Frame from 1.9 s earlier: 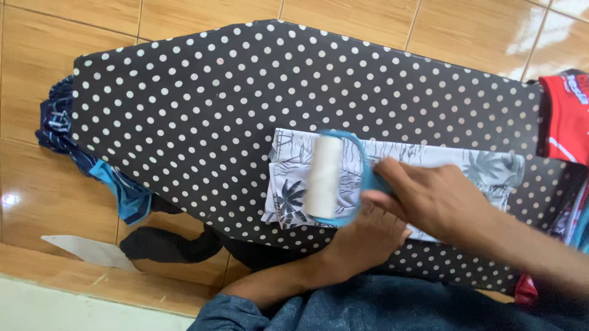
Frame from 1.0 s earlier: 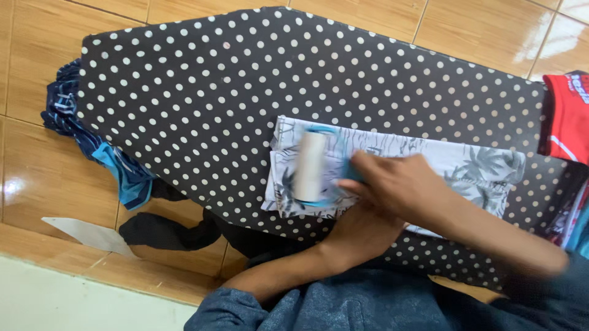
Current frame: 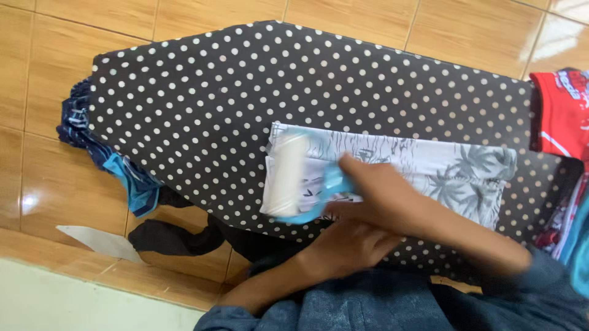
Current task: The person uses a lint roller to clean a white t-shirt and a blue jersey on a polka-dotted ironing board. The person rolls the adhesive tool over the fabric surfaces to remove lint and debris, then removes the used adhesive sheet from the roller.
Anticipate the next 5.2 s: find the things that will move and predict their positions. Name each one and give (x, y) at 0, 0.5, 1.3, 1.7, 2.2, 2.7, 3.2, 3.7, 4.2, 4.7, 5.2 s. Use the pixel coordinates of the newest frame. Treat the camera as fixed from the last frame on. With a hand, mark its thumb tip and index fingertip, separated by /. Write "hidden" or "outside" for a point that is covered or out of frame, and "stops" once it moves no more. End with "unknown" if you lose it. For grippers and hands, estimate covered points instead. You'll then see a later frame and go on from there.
blue-handled lint roller: (307, 177) (329, 199) (328, 151) (329, 150) (340, 117) (435, 132) (479, 136) (444, 216) (449, 178) (332, 135) (426, 148)
white palm-print t-shirt: (387, 178) (387, 178) (383, 176) (382, 175) (385, 177) (385, 179) (387, 166) (375, 147) (373, 155) stops
left hand: (392, 246)/(401, 234) (288, 217)/(292, 197) (290, 192)/(288, 172) (297, 202)/(285, 184) (282, 143)/(270, 117) (308, 159)/(303, 117) (308, 153)/(300, 131) (280, 157)/(297, 151) (317, 166)/(300, 108) (324, 183)/(283, 102) (319, 191)/(279, 105)
right hand: (329, 207)/(343, 174) (360, 218)/(355, 190) (351, 181)/(352, 160) (349, 178)/(349, 157) (342, 154)/(346, 134) (442, 167)/(444, 128) (484, 173)/(491, 146) (481, 228)/(477, 209) (463, 199)/(462, 174) (343, 133)/(367, 147) (442, 146)/(452, 166)

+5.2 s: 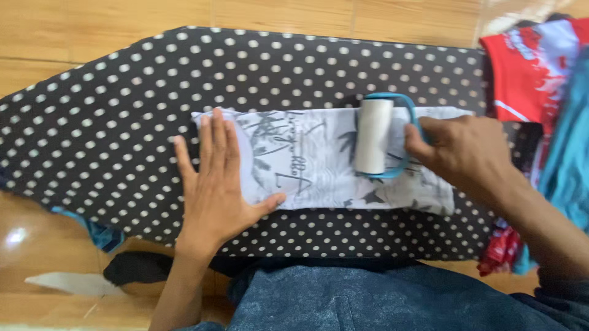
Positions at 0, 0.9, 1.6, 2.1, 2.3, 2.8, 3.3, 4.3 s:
blue-handled lint roller: (390, 136) (429, 165) (450, 174) (473, 174) (407, 143) (467, 129) (413, 144) (426, 166)
left hand: (285, 200)/(224, 121) (321, 194)/(272, 127) stops
right hand: (405, 132)/(420, 149) (450, 163)/(458, 175) (471, 176)/(475, 185) (486, 171)/(492, 183) (437, 143)/(456, 160) (483, 118)/(486, 128) (441, 143)/(444, 155) (446, 166)/(457, 181)

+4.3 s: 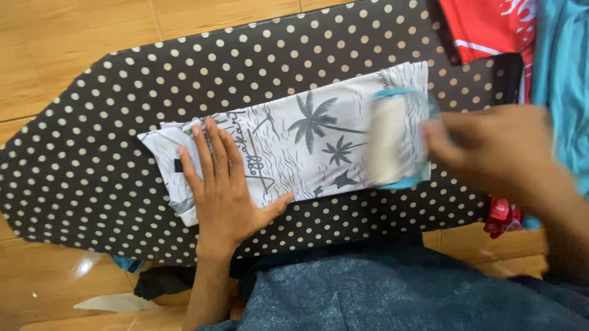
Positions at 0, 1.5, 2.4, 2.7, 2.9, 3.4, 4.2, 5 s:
blue-handled lint roller: (403, 140) (158, 158) (258, 181) (222, 193) (160, 208) (240, 200) (201, 181) (161, 167)
left hand: (294, 195)/(220, 133) (378, 231)/(379, 182) (374, 235)/(370, 194) (371, 234)/(371, 195) (372, 232)/(370, 189) (369, 228)/(371, 192) (371, 236)/(371, 188) (374, 236)/(374, 185)
right hand: (422, 137)/(442, 149) (201, 172)/(216, 136) (303, 199)/(306, 161) (259, 214)/(270, 181) (188, 223)/(200, 187) (283, 214)/(283, 184) (244, 202)/(259, 165) (204, 185)/(225, 147)

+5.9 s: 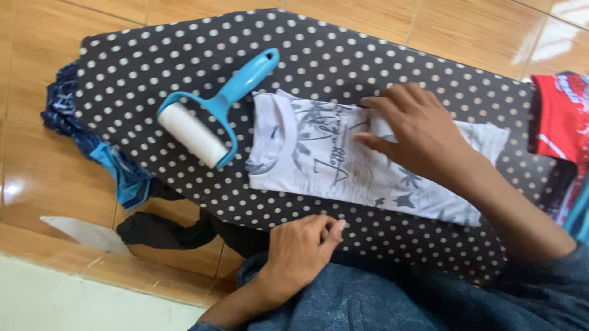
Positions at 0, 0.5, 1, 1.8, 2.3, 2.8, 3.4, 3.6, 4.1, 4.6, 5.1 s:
white palm-print t-shirt: (375, 158) (378, 166) (395, 206) (529, 214) outside outside hidden hidden hidden hidden hidden
blue striped jersey: (87, 145) (87, 145) (87, 145) (87, 145) (87, 145) (87, 145) (87, 145) (87, 145) (87, 145) (66, 183) (321, 238)
left hand: (343, 226)/(331, 228) (362, 213)/(331, 184) (359, 216)/(367, 214) (488, 235)/(479, 233) outside (531, 244)/(574, 223) (431, 256)/(427, 245) (388, 247)/(385, 239) (214, 171)/(201, 159) (87, 233)/(70, 217) (406, 271)/(391, 220)
right hand: (357, 141)/(365, 99) (406, 164)/(395, 153) (446, 239)/(432, 201) (566, 321)/(581, 272) outside (555, 237)/outside (447, 230)/(447, 215) (390, 218)/(384, 203) (237, 202)/(217, 183) (188, 220)/(161, 176) (374, 192)/(358, 147)

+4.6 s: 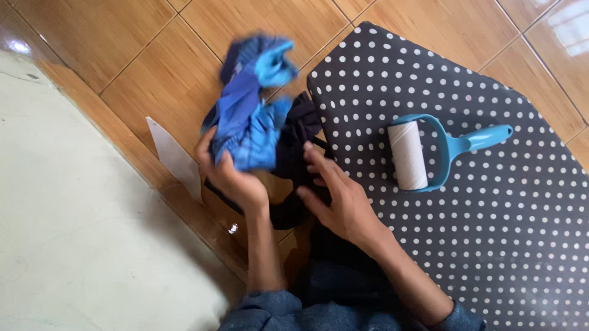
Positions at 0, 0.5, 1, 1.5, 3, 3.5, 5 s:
blue striped jersey: (250, 106) (526, 312) outside outside outside outside outside
left hand: (223, 150)/(215, 128) outside outside outside outside (541, 218)/(508, 207) (520, 290)/(528, 223)
right hand: (302, 193)/(309, 146) (486, 283)/(499, 239) outside outside outside outside outside

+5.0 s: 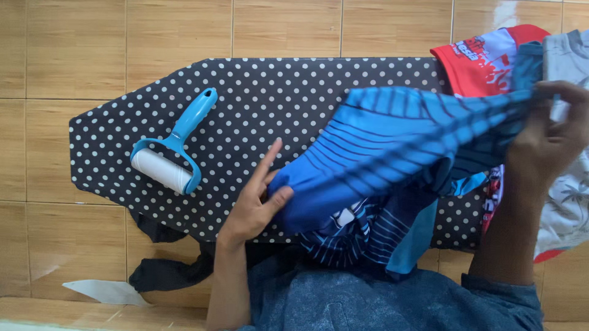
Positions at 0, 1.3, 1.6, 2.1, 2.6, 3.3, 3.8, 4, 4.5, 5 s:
blue striped jersey: (396, 170) (385, 195) (377, 199) (349, 178) (370, 180) (362, 142) (357, 144) (340, 156) (316, 159) (318, 153)
left hand: (296, 195)/(278, 142) (317, 226)/(297, 208) (299, 209)/(288, 200) (247, 136)/(233, 128) (266, 202)/(264, 194) (273, 94)/(241, 36) (271, 154)/(245, 106) (258, 181)/(233, 132) (259, 166)/(221, 127) (249, 157)/(208, 116)
right hand: (540, 107)/(537, 98) (459, 170)/(449, 157) (412, 188)/(420, 186) (403, 150)/(411, 128) (510, 119)/(518, 124) (475, 108)/(502, 76) (392, 158)/(389, 112) (390, 176)/(394, 128) (379, 140)/(387, 99) (378, 121)/(417, 64)

